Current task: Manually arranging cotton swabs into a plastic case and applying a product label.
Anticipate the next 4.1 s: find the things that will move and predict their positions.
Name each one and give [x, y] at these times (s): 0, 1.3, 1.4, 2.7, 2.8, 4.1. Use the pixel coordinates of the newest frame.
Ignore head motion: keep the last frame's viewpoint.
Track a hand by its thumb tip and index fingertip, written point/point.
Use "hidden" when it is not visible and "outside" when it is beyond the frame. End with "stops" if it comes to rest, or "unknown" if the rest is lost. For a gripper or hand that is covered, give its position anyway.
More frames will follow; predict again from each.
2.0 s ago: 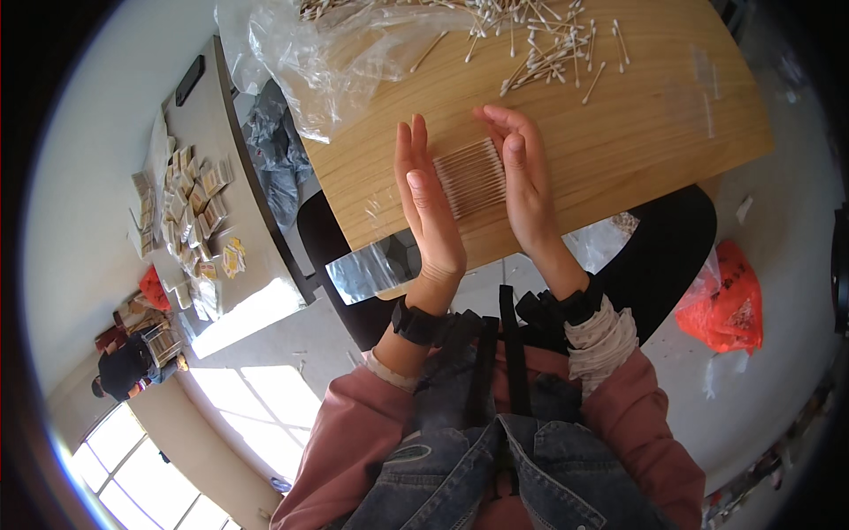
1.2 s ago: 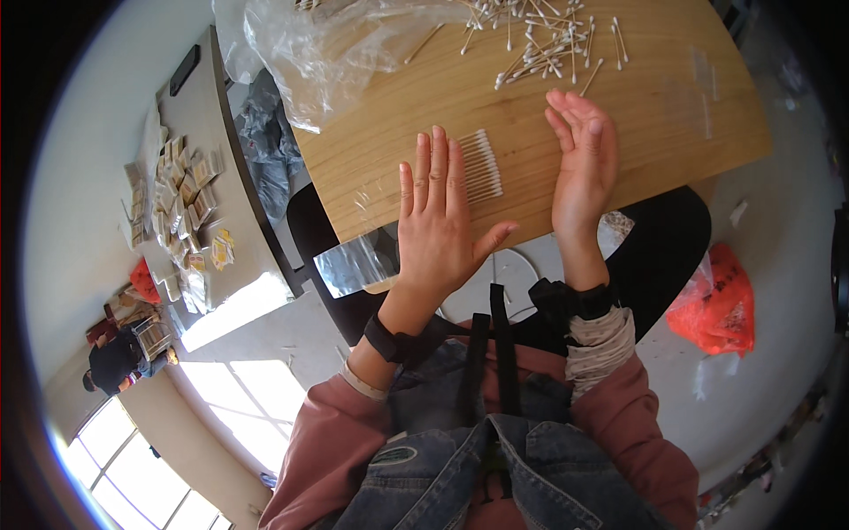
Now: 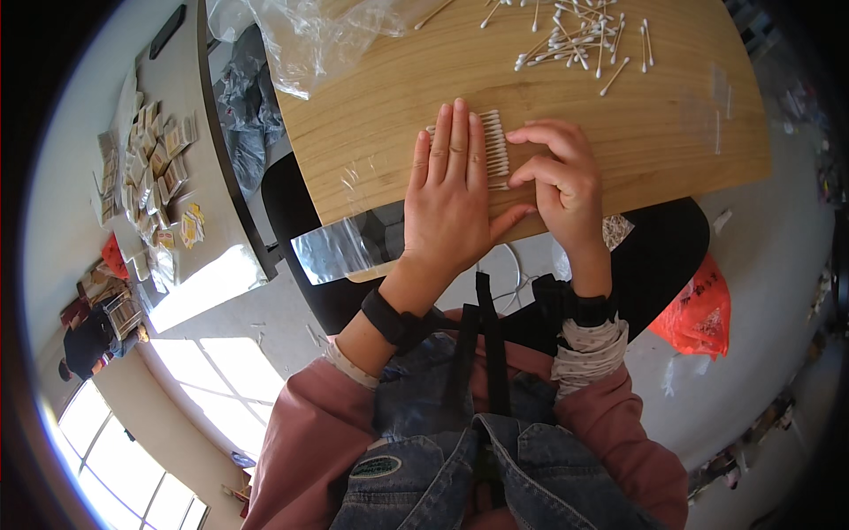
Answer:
right hand: [536, 170]/[523, 175] [546, 152]/[516, 146] [546, 152]/[516, 145] [529, 144]/[510, 126] [529, 144]/[509, 125] [506, 103]/[512, 98]

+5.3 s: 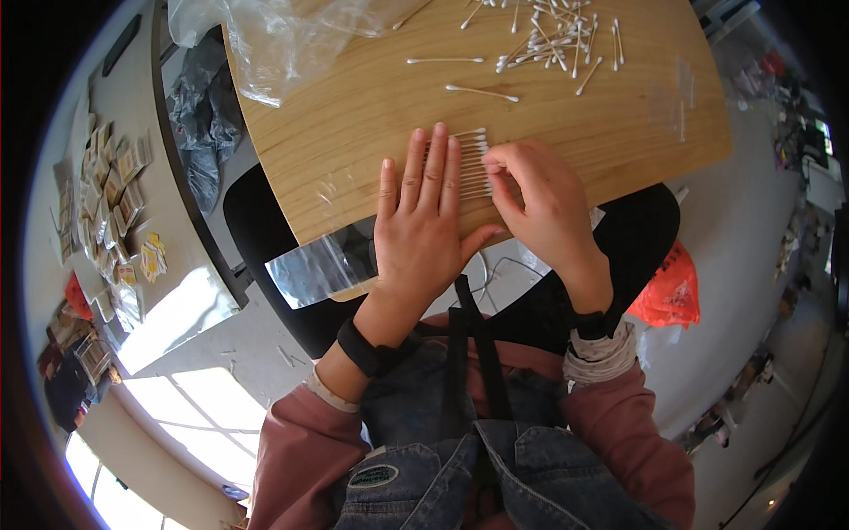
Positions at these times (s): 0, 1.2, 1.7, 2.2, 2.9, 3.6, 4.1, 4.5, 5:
flat row of cotton swabs: [466, 167] [465, 174] [457, 178] [450, 187] [416, 198] [398, 200] [417, 206] [415, 205] [411, 202]
left hand: [497, 226]/[449, 140] [490, 227]/[444, 140] [377, 192]/[370, 121] [341, 208]/[350, 134] [388, 228]/[375, 155] [376, 220]/[371, 143] [353, 222]/[366, 143] [356, 244]/[351, 173] [334, 243]/[339, 168]
right hand: [499, 171]/[496, 157] [686, 238]/[695, 226] [546, 134]/[513, 102] [482, 130]/[493, 89] [430, 150]/[407, 98] [420, 148]/[398, 102] [412, 151]/[397, 103] [413, 145]/[401, 100] [409, 142]/[396, 97]

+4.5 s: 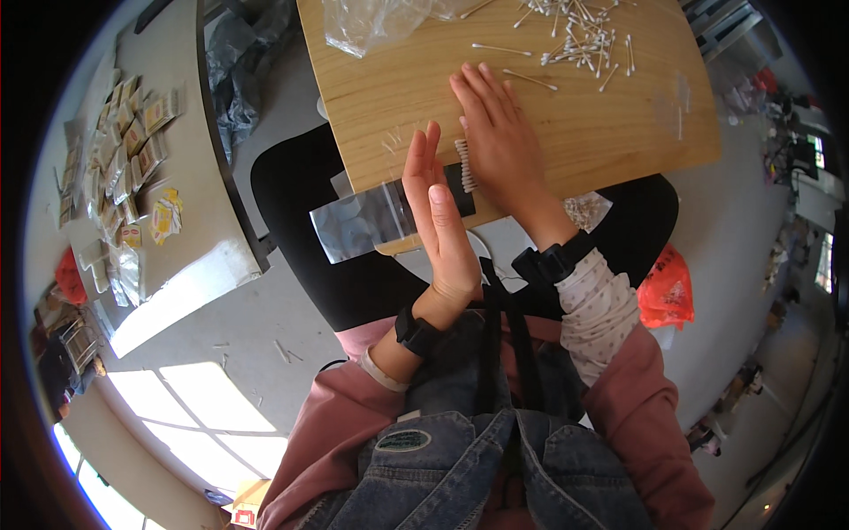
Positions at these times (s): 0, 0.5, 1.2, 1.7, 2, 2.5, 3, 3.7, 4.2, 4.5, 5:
flat row of cotton swabs: [468, 166] [465, 164] [422, 197] [411, 203] [405, 207] [395, 209] [396, 209] [386, 213] [383, 212] [396, 210] [411, 203]
small clear plastic pouch: [367, 220] [367, 220] [383, 209] [381, 215] [379, 217] [376, 219] [378, 221] [376, 224] [354, 221] [346, 225] [333, 232]
left hand: [430, 181]/[416, 129] [411, 176]/[408, 121] [397, 236]/[384, 179] [400, 237]/[388, 181] [397, 238]/[385, 178] [399, 235]/[385, 181] [400, 234]/[387, 181] [402, 236]/[389, 178] [393, 218]/[354, 167] [392, 203]/[353, 156] [450, 214]/[385, 163]
right hand: [462, 119]/[458, 79] [459, 117]/[453, 75] [423, 146]/[414, 101] unknown

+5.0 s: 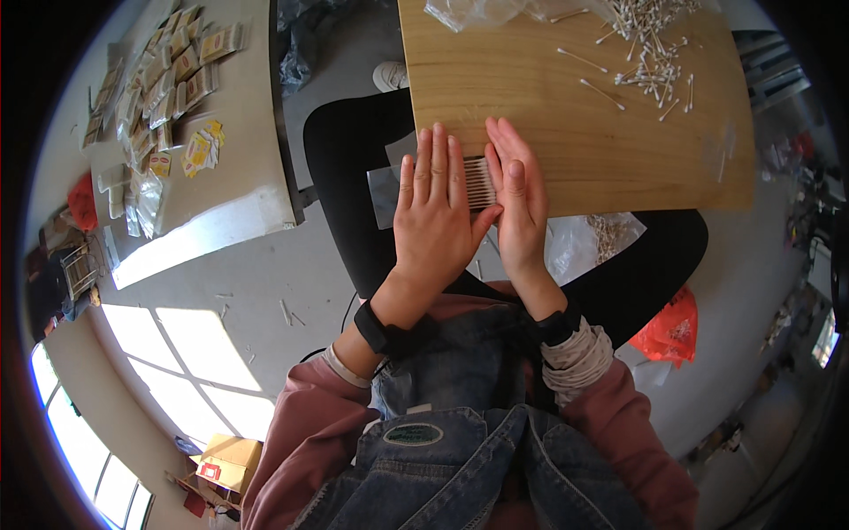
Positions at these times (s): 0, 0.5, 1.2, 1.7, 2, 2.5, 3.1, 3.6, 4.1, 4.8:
flat row of cotton swabs: [476, 183] [456, 187] stops
small clear plastic pouch: [385, 196] [395, 195] [410, 193] [410, 193] [410, 193] [410, 193] [410, 193] [421, 191] stops
yellow and white product label: hidden hidden [191, 155] [199, 157] [174, 170] [389, 227] [501, 197] [491, 178] [460, 188] [456, 191]
left hand: [504, 203]/[449, 140] [446, 168]/[405, 113] [190, 158]/[184, 165] [181, 162]/[184, 165] [165, 176]/[166, 177] [370, 225]/[375, 209] [425, 203]/[401, 155] [449, 222]/[444, 156] [451, 221]/[443, 159] [448, 222]/[449, 158]
right hand: [521, 161]/[502, 119] [550, 164]/[538, 123] [569, 165]/[558, 142] [569, 169]/[565, 145] unknown

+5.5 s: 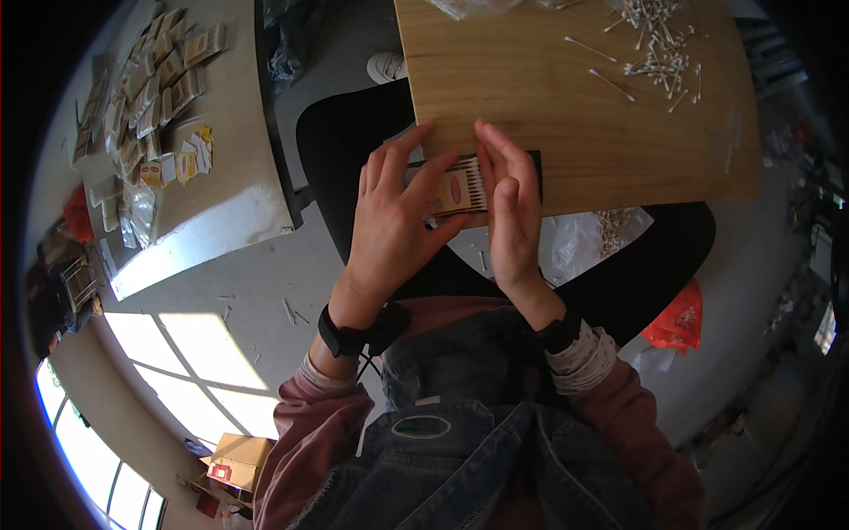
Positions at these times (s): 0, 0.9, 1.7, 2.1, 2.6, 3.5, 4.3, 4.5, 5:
loose bunch of cotton swabs: [663, 68] [663, 68] [646, 85] [642, 89] [624, 89] [617, 93] [607, 93] [603, 87] [596, 84]
left hand: [458, 214]/[453, 155] [515, 171]/[537, 120] [609, 85]/[614, 72] [613, 87]/[626, 79] [573, 93]/[580, 88] [592, 102]/[599, 94] [586, 102]/[600, 66] [578, 102]/[596, 55] [606, 128]/[586, 56]

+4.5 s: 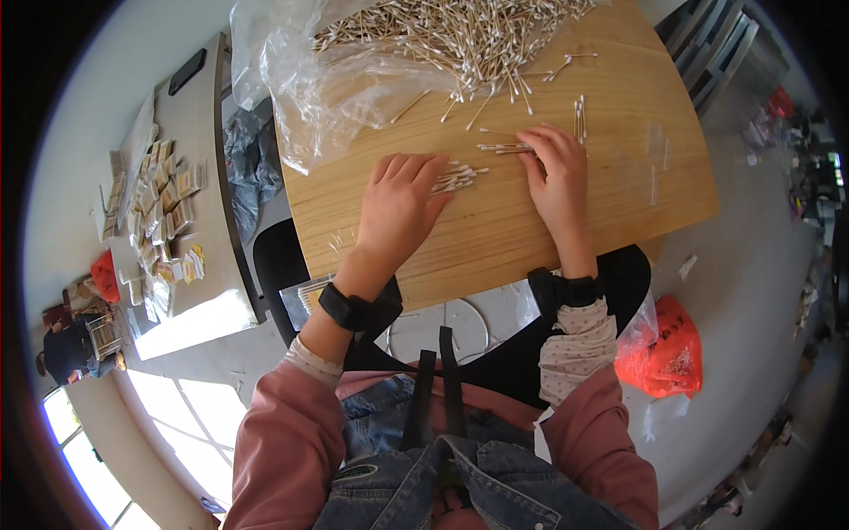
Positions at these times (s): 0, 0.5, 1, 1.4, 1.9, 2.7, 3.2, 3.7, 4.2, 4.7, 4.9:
loose bunch of cotton swabs: [454, 178] [459, 172] [461, 179] [463, 183] [439, 208] [446, 207] [449, 210] [453, 181] [450, 184] [452, 193] [453, 197]
left hand: [442, 197]/[441, 149] [484, 210]/[443, 149] [492, 234]/[450, 166] [491, 235]/[449, 166] [393, 224]/[391, 206] [467, 250]/[428, 186] [466, 256]/[433, 191] [474, 226]/[438, 156] [471, 237]/[441, 166] unknown
right hand: [525, 152]/[524, 135] [502, 146]/[502, 127] [497, 167]/[491, 150] [491, 176]/[476, 160] [475, 183]/[470, 175] [500, 177]/[497, 175] [483, 213]/[485, 209] [506, 181]/[511, 179] [507, 172]/[507, 165] [501, 175]/[501, 165] [497, 173]/[495, 158]

